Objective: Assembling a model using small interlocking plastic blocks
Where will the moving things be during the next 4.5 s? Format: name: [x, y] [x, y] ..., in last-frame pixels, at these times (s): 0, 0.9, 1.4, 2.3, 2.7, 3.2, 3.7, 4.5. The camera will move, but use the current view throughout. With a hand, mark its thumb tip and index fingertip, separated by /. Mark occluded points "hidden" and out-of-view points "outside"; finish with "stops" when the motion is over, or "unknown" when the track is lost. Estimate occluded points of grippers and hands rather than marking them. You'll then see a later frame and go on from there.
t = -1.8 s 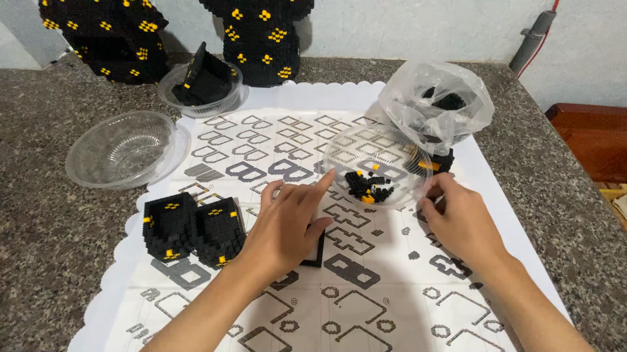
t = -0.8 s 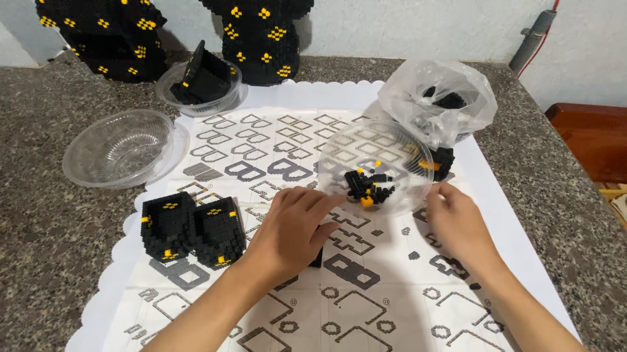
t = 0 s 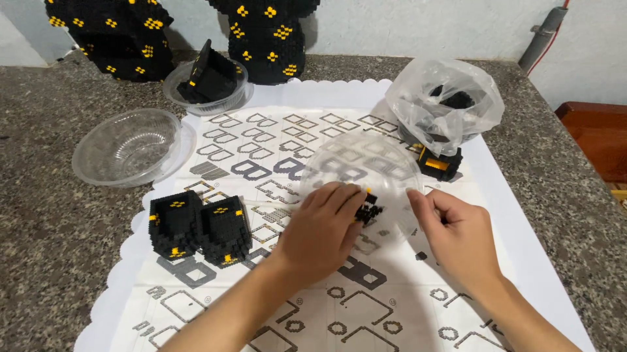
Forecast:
clear plastic bowl with loose blocks: [361, 188] [366, 189] [373, 187] [392, 178] stops
left hand: [360, 225]/[364, 197] [366, 213]/[371, 197] [361, 220]/[362, 214] [373, 229]/[391, 221] [384, 243]/[384, 240] [356, 245]/[363, 242] [356, 251]/[363, 243] [358, 251]/[362, 249]
right hand: [416, 195]/[423, 231] [418, 198]/[424, 233] [427, 192]/[434, 227] [441, 180]/[451, 220] [454, 171]/[454, 219] [387, 257]/[368, 257] [384, 265]/[377, 252] [381, 259]/[369, 247]

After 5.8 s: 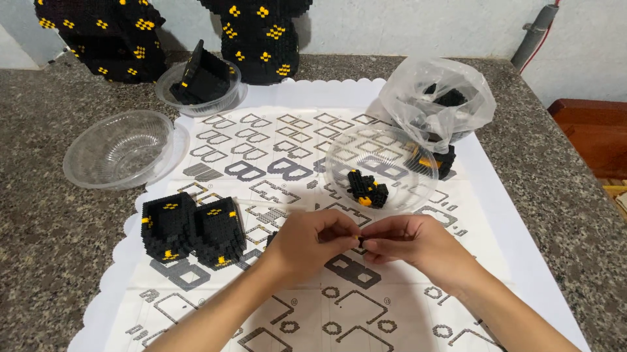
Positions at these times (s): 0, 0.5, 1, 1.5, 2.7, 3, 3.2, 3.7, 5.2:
small white plastic hammer: [276, 206] [276, 206] [276, 206] [276, 206] hidden hidden hidden hidden [348, 213]
left hand: [353, 242]/[356, 236] [350, 228]/[352, 226] [350, 225]/[352, 220] [354, 235]/[355, 230] [355, 234]/[355, 229] [355, 234]/[355, 229] [354, 234]/[356, 229] [356, 234]/[356, 227] [309, 214]/[318, 223]
right hand: [367, 248]/[355, 235] [361, 260]/[349, 241] [366, 242]/[351, 237] [369, 234]/[358, 229] [372, 234]/[360, 222] stops

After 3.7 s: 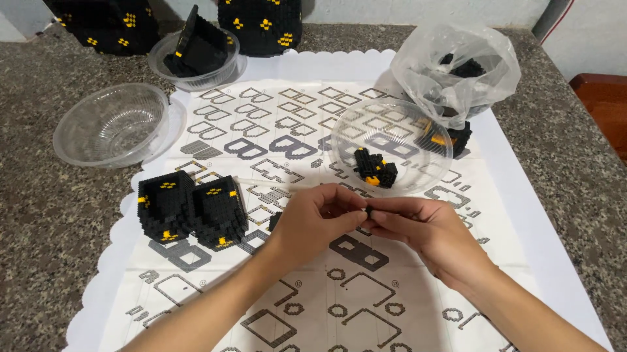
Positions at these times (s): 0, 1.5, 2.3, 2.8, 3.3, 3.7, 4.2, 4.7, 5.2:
small white plastic hammer: hidden [353, 189] [362, 214] [371, 211] [365, 219] stops
tiny black and yellow block assembly: [368, 210] [368, 217] [367, 221] [365, 221] [365, 221] [365, 221] [365, 225] [365, 218] [363, 224]
left hand: [364, 215]/[363, 208] [313, 193]/[323, 203] [340, 212]/[346, 210] [343, 213]/[351, 206] [343, 216]/[349, 207] [344, 215]/[351, 207] [351, 219]/[354, 211] [346, 220]/[351, 213] [345, 215]/[349, 209]

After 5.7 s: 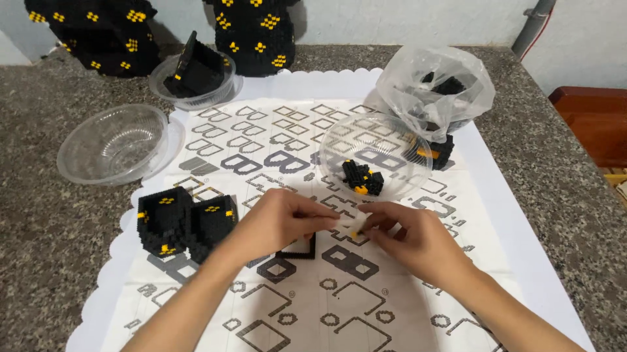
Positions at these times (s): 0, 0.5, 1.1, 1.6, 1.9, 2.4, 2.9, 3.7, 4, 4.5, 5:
clear plastic bowl with loose blocks: [376, 158] [376, 158] [376, 158] [376, 158] [376, 158] [376, 158] [375, 152] [382, 155] [384, 155] [373, 153] [367, 146]
small white plastic hammer: [353, 224] [361, 228] [273, 211] stops
tiny black and yellow block assembly: [355, 236] [353, 234] [290, 120] [292, 118] [295, 125] [302, 142] [313, 166] hidden hidden [320, 172] [363, 203]
left hand: [335, 225]/[337, 217] [338, 227]/[347, 226] [281, 217]/[284, 198] [288, 154]/[291, 122] [274, 173]/[296, 184] [283, 179]/[298, 181] [312, 180]/[317, 173] [327, 180]/[341, 164] [331, 182]/[341, 169] [331, 181]/[340, 166] [367, 213]/[370, 210]
right hand: [372, 239]/[361, 212] [375, 234]/[358, 210] [363, 216]/[356, 196] [378, 202]/[381, 194] [395, 180]/[394, 168] [393, 162]/[379, 151] [375, 190]/[357, 176] [373, 173]/[355, 163] [374, 176]/[358, 176] [397, 170]/[384, 176] [392, 197]/[376, 203]

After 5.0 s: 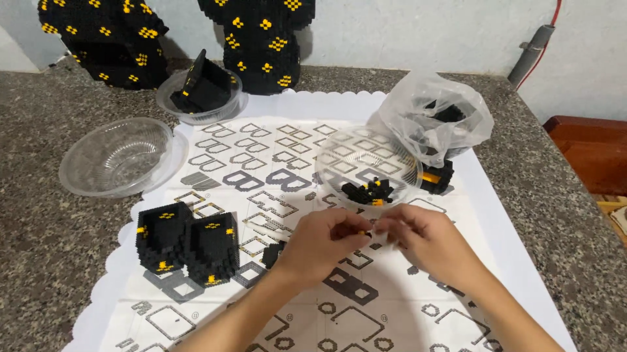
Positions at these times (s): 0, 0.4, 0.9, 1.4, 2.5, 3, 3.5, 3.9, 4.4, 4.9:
tiny black and yellow block assembly: [367, 233] [378, 238] [379, 240] [382, 230] stops
left hand: [368, 237]/[371, 234] [376, 245]/[378, 235] [390, 256]/[369, 235] [367, 246]/[372, 235] [366, 231]/[369, 225] [368, 239]/[370, 231] stops
right hand: [393, 222]/[376, 227] [384, 222]/[374, 253] [379, 233]/[372, 247] [386, 225]/[373, 233] [382, 228]/[374, 225] [378, 243]/[369, 223] [381, 238]/[374, 219] [384, 233]/[375, 215] [384, 234]/[376, 217] [382, 237]/[375, 220]

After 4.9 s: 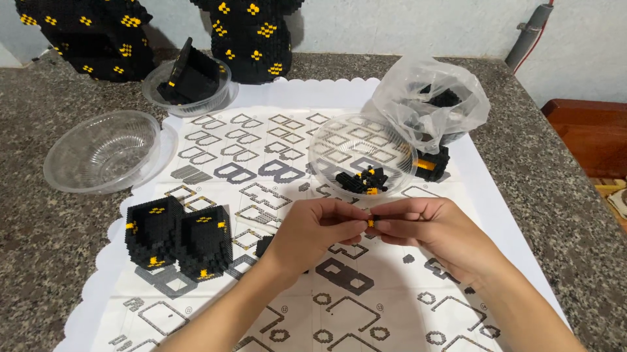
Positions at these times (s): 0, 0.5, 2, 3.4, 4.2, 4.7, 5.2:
small white plastic hammer: [264, 227] [264, 227] [318, 259] [361, 224] [356, 226] [366, 233] [362, 229]
tiny black and yellow block assembly: [370, 223] [371, 224] [361, 242] [359, 242] stops
left hand: [363, 227]/[364, 217] [364, 230]/[364, 220] [313, 264]/[320, 257] [350, 230]/[352, 224] [344, 225]/[349, 222] [356, 234]/[361, 228] [354, 230]/[358, 224]
right hand: [376, 227]/[369, 210] [377, 229]/[368, 212] [370, 237]/[359, 225] [376, 241]/[362, 212] [368, 249]/[357, 214] stops

